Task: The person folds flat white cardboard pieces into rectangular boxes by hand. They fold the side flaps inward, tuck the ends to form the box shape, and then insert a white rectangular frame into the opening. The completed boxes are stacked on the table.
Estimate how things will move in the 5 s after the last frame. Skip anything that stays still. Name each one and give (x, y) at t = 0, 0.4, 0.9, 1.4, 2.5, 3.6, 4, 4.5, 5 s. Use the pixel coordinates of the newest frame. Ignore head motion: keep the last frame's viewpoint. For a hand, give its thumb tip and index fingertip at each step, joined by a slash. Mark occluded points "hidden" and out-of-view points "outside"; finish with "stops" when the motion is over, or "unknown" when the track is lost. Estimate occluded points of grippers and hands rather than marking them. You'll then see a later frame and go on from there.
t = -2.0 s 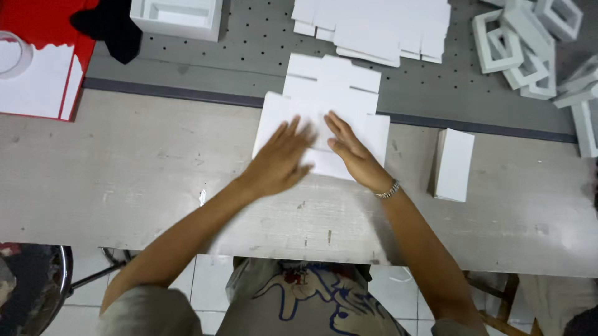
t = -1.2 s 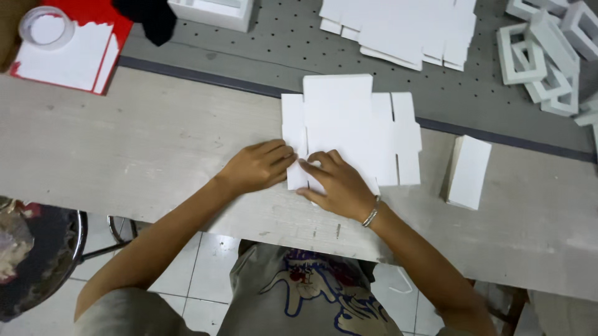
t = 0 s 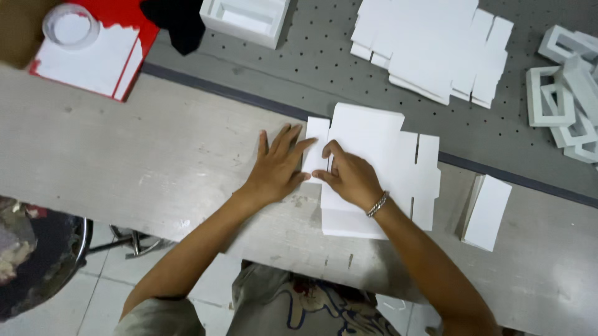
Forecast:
white cardboard box blank: (362, 170) (363, 173) (376, 205) (327, 156) (312, 184) (314, 183) (319, 184) (314, 179) (346, 175)
left hand: (308, 177)/(315, 140) (310, 180)/(305, 137) (319, 211)/(326, 218) (285, 155)/(299, 141) (345, 190)/(354, 189) (339, 200)/(354, 196) (343, 210)/(366, 181) (249, 155)/(228, 122) (275, 196)/(262, 179)
right hand: (319, 177)/(325, 159) (318, 182)/(322, 163) (338, 167)/(314, 139) (387, 122)/(399, 101) (364, 217)/(366, 216) (348, 226)/(357, 200) (381, 208)/(395, 195) (378, 209)/(385, 213) (336, 277)/(326, 222)

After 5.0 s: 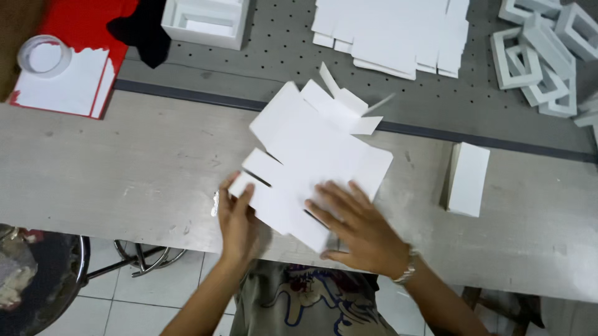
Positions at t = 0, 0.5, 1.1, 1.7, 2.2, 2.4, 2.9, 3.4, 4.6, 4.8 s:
white cardboard box blank: (318, 157) (337, 156) (341, 155) (340, 159) (342, 159) (349, 134) (341, 146) (337, 145) (337, 153) (337, 151)
left hand: (251, 186)/(238, 172) (281, 217)/(307, 187) (305, 191)/(316, 174) (328, 215)/(337, 180) (327, 178)/(330, 131) (319, 174)/(325, 172) (309, 206)/(315, 197) (324, 228)/(327, 192) (326, 180)/(333, 161) (328, 179)/(342, 159)
right hand: (323, 258)/(302, 205) (371, 213)/(350, 193) (361, 200)/(360, 173) (349, 207)/(342, 181) (353, 182)/(371, 146) (363, 193)/(361, 187) (352, 211)/(345, 200) (342, 212)/(335, 194) (344, 180)/(347, 163) (340, 175)/(346, 162)

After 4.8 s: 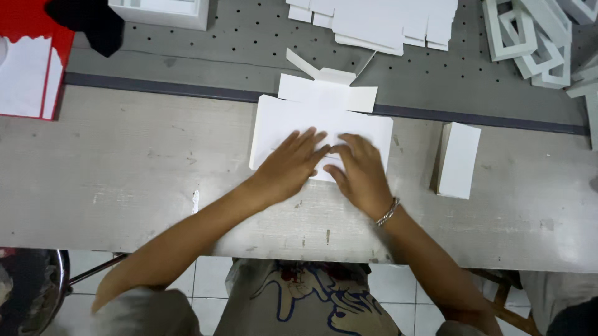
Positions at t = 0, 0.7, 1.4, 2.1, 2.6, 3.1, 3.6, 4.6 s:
white cardboard box blank: (322, 140) (321, 141) (305, 146) (300, 146) (302, 146) (302, 144) (285, 159) (272, 166)
left hand: (314, 171)/(328, 148) (317, 167)/(311, 124) (259, 183)/(264, 174) (253, 175)/(251, 154) (255, 165)/(245, 145) (280, 230)/(259, 159) (235, 145)/(231, 132) (309, 192)/(322, 180)
right hand: (327, 165)/(332, 151) (310, 167)/(313, 126) (290, 201)/(276, 186) (272, 171)/(281, 168) (261, 164)/(269, 140) (267, 195)/(260, 162) (266, 182)/(247, 170) (340, 187)/(323, 180)

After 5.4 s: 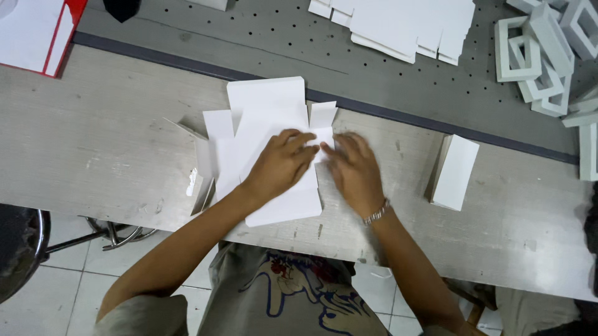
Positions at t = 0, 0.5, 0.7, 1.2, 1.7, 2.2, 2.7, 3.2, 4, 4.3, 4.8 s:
white cardboard box blank: (274, 151) (272, 155) (275, 157) (276, 158) (282, 159) (282, 158) (322, 162) (323, 160) (326, 157) (325, 152) (330, 145)
left hand: (310, 158)/(316, 151) (315, 182)/(330, 154) (207, 174)/(217, 146) (215, 191)/(236, 185) (223, 183)/(232, 177) (269, 178)/(271, 173) (304, 175)/(310, 180) (302, 177)/(308, 180) (281, 185)/(307, 181) (290, 181)/(289, 186) (291, 174)/(304, 151)
right hand: (329, 160)/(320, 145) (324, 179)/(336, 140) (341, 176)/(359, 138) (329, 182)/(320, 179) (314, 182)/(306, 176) (298, 177)/(290, 172) (335, 182)/(332, 182) (336, 184)/(333, 185) (358, 195)/(335, 177) (351, 189)/(340, 172) (346, 176)/(349, 165)

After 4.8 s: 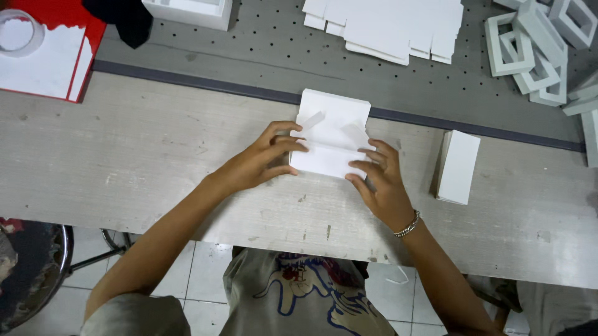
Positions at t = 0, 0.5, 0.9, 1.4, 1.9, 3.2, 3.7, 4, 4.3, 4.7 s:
white cardboard box blank: (331, 145) (336, 143) (339, 141) (341, 145) (340, 152) (343, 138) (330, 141) (331, 146) (333, 160) (335, 175)
left hand: (296, 174)/(306, 152) (301, 165)/(301, 159) (301, 166)/(301, 161) (320, 174)/(321, 169) (318, 181)/(327, 178) (331, 171)/(327, 161) (330, 182)/(329, 172) (302, 191)/(300, 171) (301, 194)/(301, 180) (306, 198)/(300, 199)
right hand: (349, 174)/(351, 163) (338, 178)/(349, 173) (331, 177)/(342, 174) (328, 175)/(334, 173) (360, 183)/(354, 178) (354, 182)/(346, 177) (341, 183)/(343, 176) (350, 178)/(352, 172) (307, 203)/(312, 201) (307, 223)/(315, 217)

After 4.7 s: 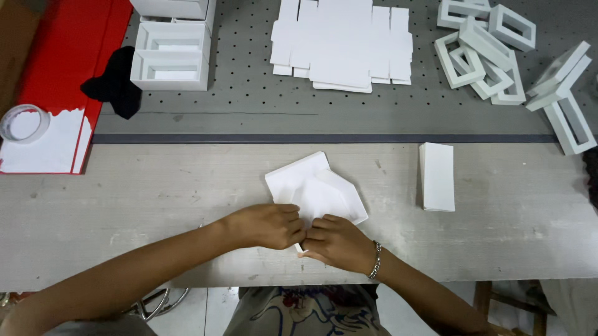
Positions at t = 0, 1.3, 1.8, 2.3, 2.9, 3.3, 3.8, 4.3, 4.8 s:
white cardboard box blank: (320, 203) (315, 196) (313, 190) (313, 190) (328, 187) (322, 193) (314, 192) stops
left hand: (296, 229)/(291, 231) (301, 236)/(301, 232) (307, 271)/(307, 239) (315, 258)/(315, 228) (311, 228)/(313, 211) (303, 225)/(301, 218) (304, 198)/(303, 196) (304, 196)/(305, 194) (299, 199)/(303, 201)
right hand: (300, 253)/(308, 247) (312, 249)/(318, 239) (309, 246)/(315, 233) (311, 241)/(321, 226) (330, 237)/(326, 213) (364, 207)/(359, 197) (329, 195)/(327, 195) (329, 196)/(328, 195) (331, 199)/(327, 199)

